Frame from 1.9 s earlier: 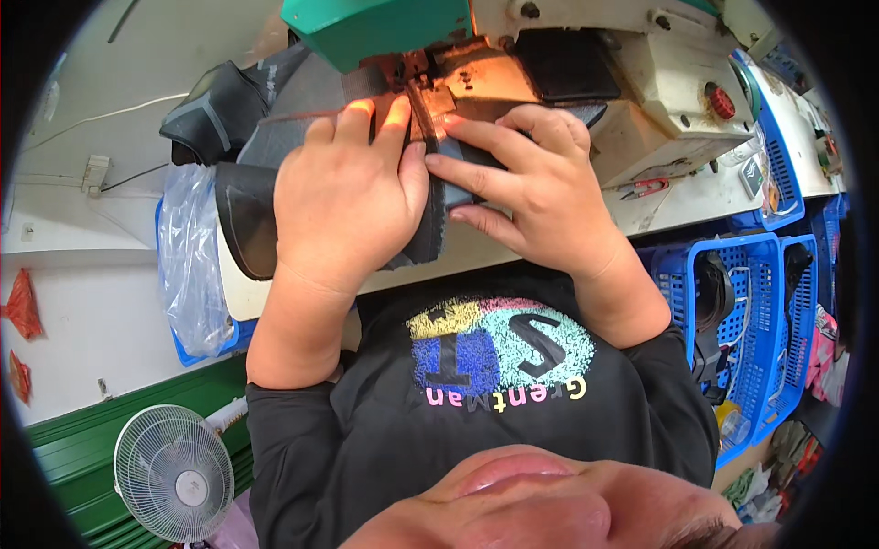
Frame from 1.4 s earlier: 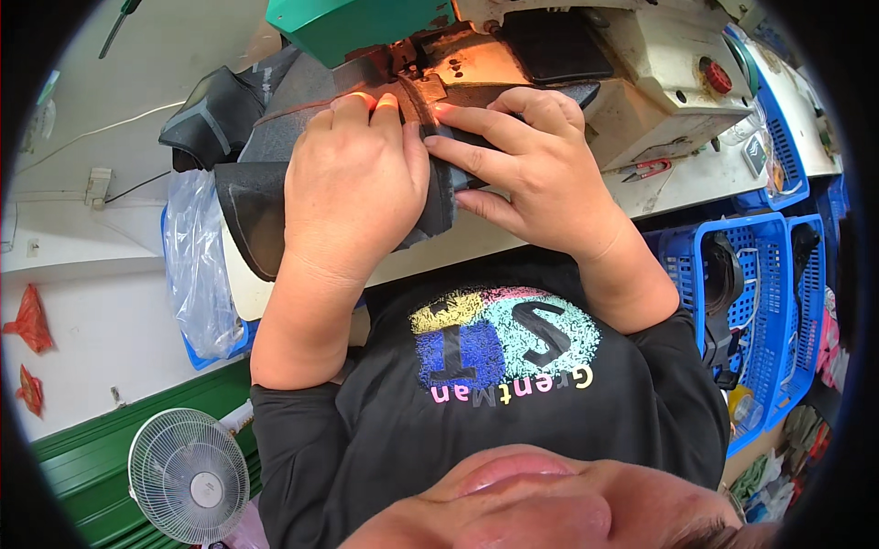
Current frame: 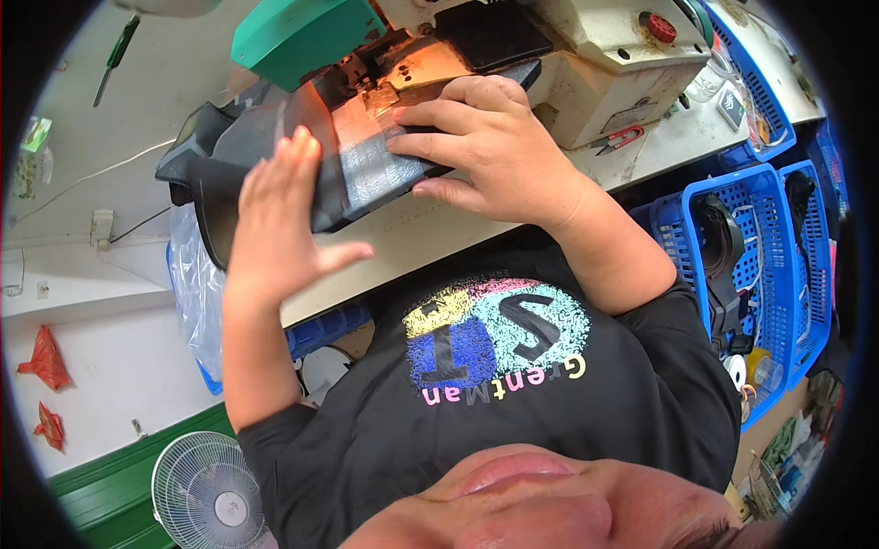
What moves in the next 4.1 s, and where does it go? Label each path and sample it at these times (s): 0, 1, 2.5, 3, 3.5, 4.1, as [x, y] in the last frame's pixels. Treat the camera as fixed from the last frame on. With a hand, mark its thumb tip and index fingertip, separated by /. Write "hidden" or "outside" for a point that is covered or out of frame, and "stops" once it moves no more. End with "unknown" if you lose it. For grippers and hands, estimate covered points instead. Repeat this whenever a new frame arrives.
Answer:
black shoe upper with grey stripes: [220, 199] [805, 217] hidden hidden hidden hidden
black shoe upper with grey stripes: [185, 144] [185, 144] [185, 144] [185, 144] [185, 144] [211, 265]
stack of curved black shoe pieces: [717, 236] [717, 236] [713, 220] [704, 210] [719, 220] hidden
left hand: [353, 246]/[312, 142] [234, 222]/[248, 193] [269, 227]/[274, 199] [176, 229]/[185, 210] [275, 152]/[248, 146] [151, 256]/[160, 231]
right hand: [424, 186]/[402, 147] [802, 250]/[804, 231] [704, 240]/[717, 228] [703, 236]/[711, 219] [714, 244]/[743, 226] [676, 165]/[702, 125]

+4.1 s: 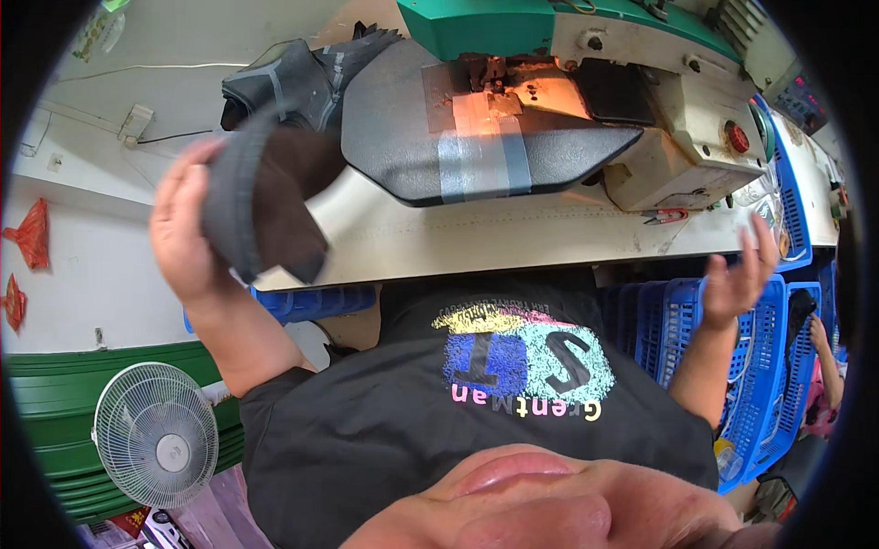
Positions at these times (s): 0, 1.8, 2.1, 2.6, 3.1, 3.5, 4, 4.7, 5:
black shoe upper with grey stripes: [264, 199] [527, 202] [531, 199] [533, 197] [485, 203] [430, 218] [480, 207] [459, 215] [430, 199]
left hand: [192, 168]/[210, 145] [489, 135]/[457, 98] [492, 133]/[462, 97] [490, 128]/[453, 96] [458, 113]/[440, 81] [442, 115]/[440, 85] [469, 135]/[444, 89] [455, 142]/[442, 96] [433, 136]/[434, 87]

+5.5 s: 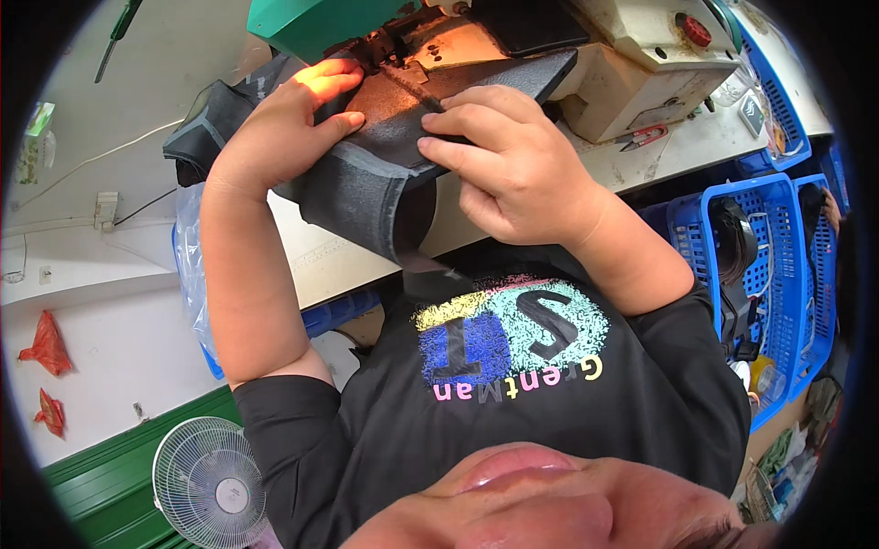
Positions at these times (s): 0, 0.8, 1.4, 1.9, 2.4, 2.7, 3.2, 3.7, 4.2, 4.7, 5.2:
black shoe upper with grey stripes: [364, 178] [323, 194] [297, 224] [391, 251] [466, 244] [474, 234] [466, 206] [400, 164] [313, 126] [307, 112] [277, 99]
left hand: [358, 115]/[357, 78] [361, 121]/[347, 81] [324, 72]/[314, 67] [334, 124]/[326, 97] [401, 125]/[386, 97] [400, 110]/[385, 86] [375, 104]/[367, 81] [338, 74]/[336, 63] [320, 52]/[320, 48] [346, 155]/[373, 145] [368, 129]/[355, 112]
right hand: [470, 173]/[439, 142] [450, 182]/[423, 159] [451, 178]/[420, 158] [426, 250]/[391, 226] [559, 236]/[544, 199] [569, 218]/[555, 181] [567, 219]/[552, 182] [511, 172]/[479, 143] [433, 179]/[427, 103] [421, 172]/[422, 101] [429, 184]/[413, 116]

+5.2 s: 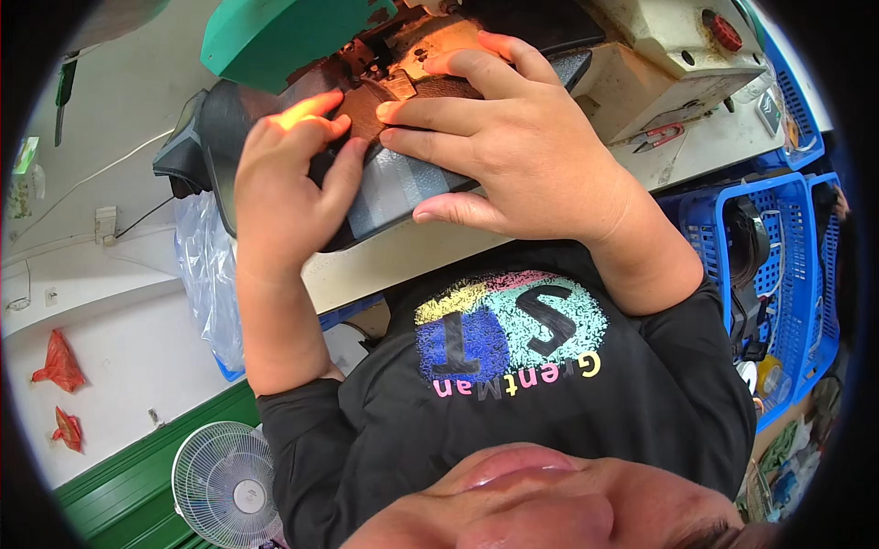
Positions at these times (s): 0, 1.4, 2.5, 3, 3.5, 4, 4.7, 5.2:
black shoe upper with grey stripes: [247, 130] [254, 209] [240, 188] [221, 132] [196, 126] [366, 398] [824, 248] hidden
left hand: [354, 148]/[337, 131] [376, 185]/[363, 133] [359, 124]/[341, 101] [332, 81]/[327, 66] [284, 87]/[285, 76] [294, 393]/[333, 358] [351, 246]/[370, 204] [348, 263]/[367, 232]
right hand: [424, 211]/[400, 136] [434, 197]/[405, 141] [492, 177]/[433, 148] [489, 173]/[444, 149] [472, 169]/[433, 145] [433, 357]/[348, 314] [806, 275]/[815, 259] [760, 251]/[760, 244]

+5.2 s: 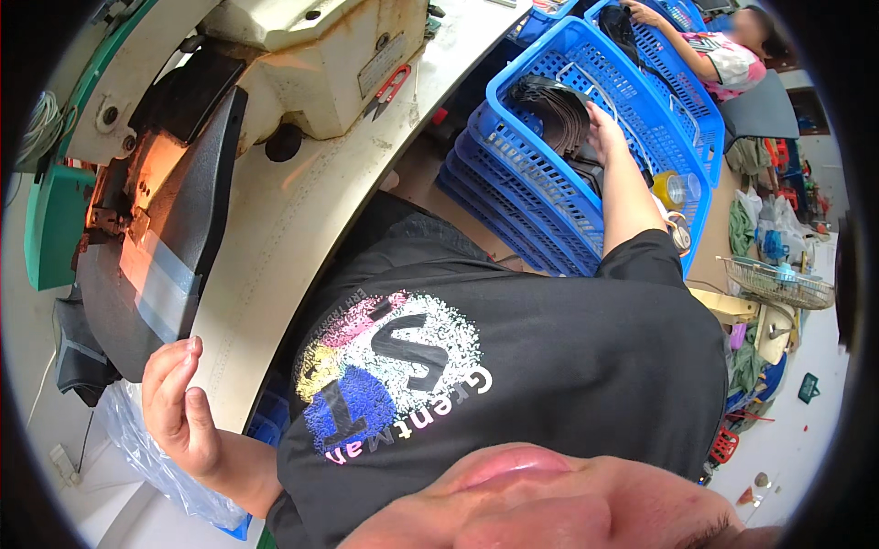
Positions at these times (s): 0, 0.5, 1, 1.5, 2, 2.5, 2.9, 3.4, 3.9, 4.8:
black shoe upper with grey stripes: [82, 350] [82, 350] [82, 350] [74, 368] [185, 360] [228, 302] [244, 275] [243, 263] [248, 266] [219, 362]
left hand: [195, 390]/[191, 356] [118, 468]/[103, 441] [123, 328]/[91, 323] [81, 416]/[74, 416] [117, 378]/[118, 372] [138, 300]/[141, 279] [162, 277]/[136, 258] [159, 260]/[127, 245] [155, 253]/[128, 253] [159, 285]/[131, 272]
right hand: [587, 109]/[585, 104] [558, 124]/[562, 101] [572, 119]/[581, 98] [591, 64]/[611, 50] [246, 271]/[210, 308] [212, 241]/[177, 258] [243, 219]/[191, 235] [242, 218]/[189, 229] [241, 209]/[196, 216] [196, 321]/[172, 292]

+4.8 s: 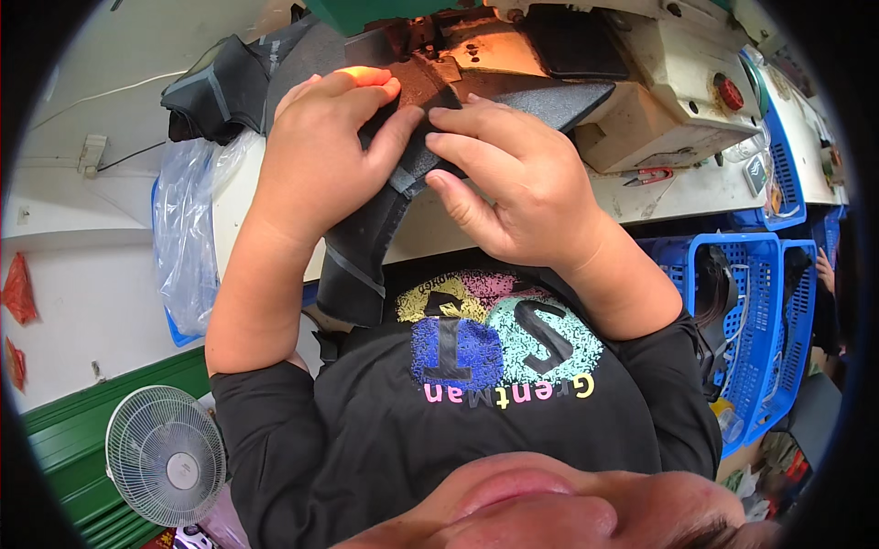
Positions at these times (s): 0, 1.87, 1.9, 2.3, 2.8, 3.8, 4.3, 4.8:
black shoe upper with grey stripes: [374, 220] [374, 238] [389, 253] [458, 270] [457, 260] [309, 134] [321, 83] [277, 82]
left hand: [405, 121]/[385, 85] [356, 101]/[351, 78] [371, 108]/[366, 80] [411, 110]/[390, 85] [412, 102]/[394, 71] [356, 7]/[361, 3] [366, 111]/[385, 95] [391, 117]/[383, 97]
right hand: [435, 183]/[443, 144] [481, 256]/[468, 239] [495, 271]/[484, 252] [552, 283]/[547, 238] [557, 283]/[547, 237] [441, 177]/[451, 119] [434, 177]/[449, 102] [443, 185]/[440, 118]

